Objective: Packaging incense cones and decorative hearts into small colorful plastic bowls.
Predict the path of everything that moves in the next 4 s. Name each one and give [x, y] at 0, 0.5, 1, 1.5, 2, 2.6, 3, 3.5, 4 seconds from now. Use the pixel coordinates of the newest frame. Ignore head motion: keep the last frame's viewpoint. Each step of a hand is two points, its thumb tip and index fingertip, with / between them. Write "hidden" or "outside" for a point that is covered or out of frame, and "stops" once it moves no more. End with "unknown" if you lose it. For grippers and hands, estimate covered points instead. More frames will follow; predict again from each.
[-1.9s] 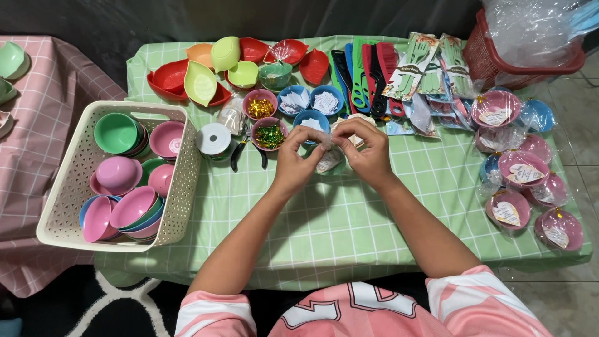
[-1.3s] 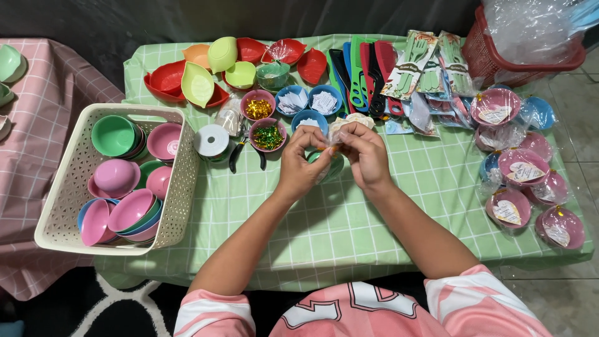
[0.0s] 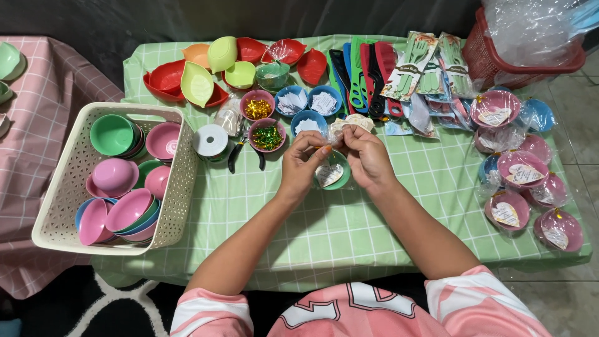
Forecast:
green bowl wrapped in clear plastic: [331, 171] [329, 173] [333, 175] [333, 175] [335, 179] [331, 169] [364, 169] [460, 166] [468, 153]
left hand: [330, 146]/[326, 146] [336, 152]/[333, 150] [340, 156]/[335, 156] [336, 153]/[332, 155] [338, 155]/[333, 155] [328, 144]/[326, 146] [353, 157]/[352, 141] [368, 185]/[370, 170] [364, 191]/[367, 178]
right hand: [347, 129]/[344, 133] [331, 132]/[333, 133] [328, 132]/[330, 136] [323, 130]/[325, 133] [354, 107]/[350, 116] [332, 146]/[337, 111] [373, 168]/[374, 147] [482, 157]/[487, 154] [453, 163]/[455, 155]

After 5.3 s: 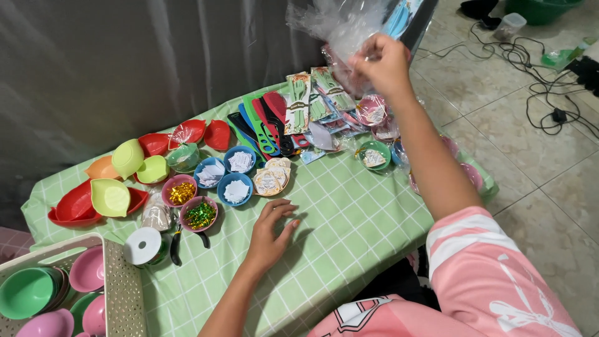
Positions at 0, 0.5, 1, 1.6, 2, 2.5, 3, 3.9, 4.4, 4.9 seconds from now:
clear plastic bag: [350, 67] [272, 204] [271, 188] [277, 196] [285, 194] [287, 177] [286, 198] [270, 219] [272, 232] [293, 221]
small pink plastic bowl: [89, 269] [89, 269] [89, 269] [89, 269] [89, 269] [89, 269] [85, 264] [227, 178] [234, 187] [254, 188]
left hand: [296, 221]/[298, 209] [250, 202]/[252, 197] [266, 208]/[248, 193] [265, 209]/[263, 196] [275, 220]/[247, 181] [153, 233]/[155, 224] [71, 272]/[69, 265] [208, 182]/[205, 164] [218, 190]/[213, 173] [237, 188]/[237, 177]
right hand: [352, 62]/[361, 58] [264, 201]/[270, 185] [276, 167]/[278, 168] [283, 158]/[283, 160] [279, 160]/[281, 161] [294, 146]/[295, 147] [281, 161]/[282, 162] [274, 192]/[262, 170] [264, 203]/[254, 189] [271, 189]/[264, 172]

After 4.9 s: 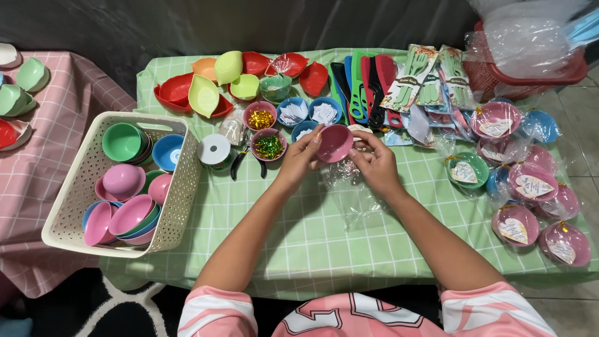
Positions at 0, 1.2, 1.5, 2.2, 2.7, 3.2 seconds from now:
clear plastic bag: [357, 192] [348, 186] [302, 166] [307, 171] [312, 172] [315, 176]
small pink plastic bowl: [334, 143] [346, 146] [294, 116] [315, 130] stops
left hand: [319, 136]/[323, 126] [331, 143]/[332, 127] [273, 118]/[278, 108] [299, 125]/[303, 114] [300, 127]/[304, 116] [301, 127]/[306, 118]
right hand: [351, 152]/[352, 133] [369, 133]/[357, 130] [360, 136]/[359, 132] [347, 147]/[344, 131] [354, 138]/[356, 133] [354, 133]/[358, 130]

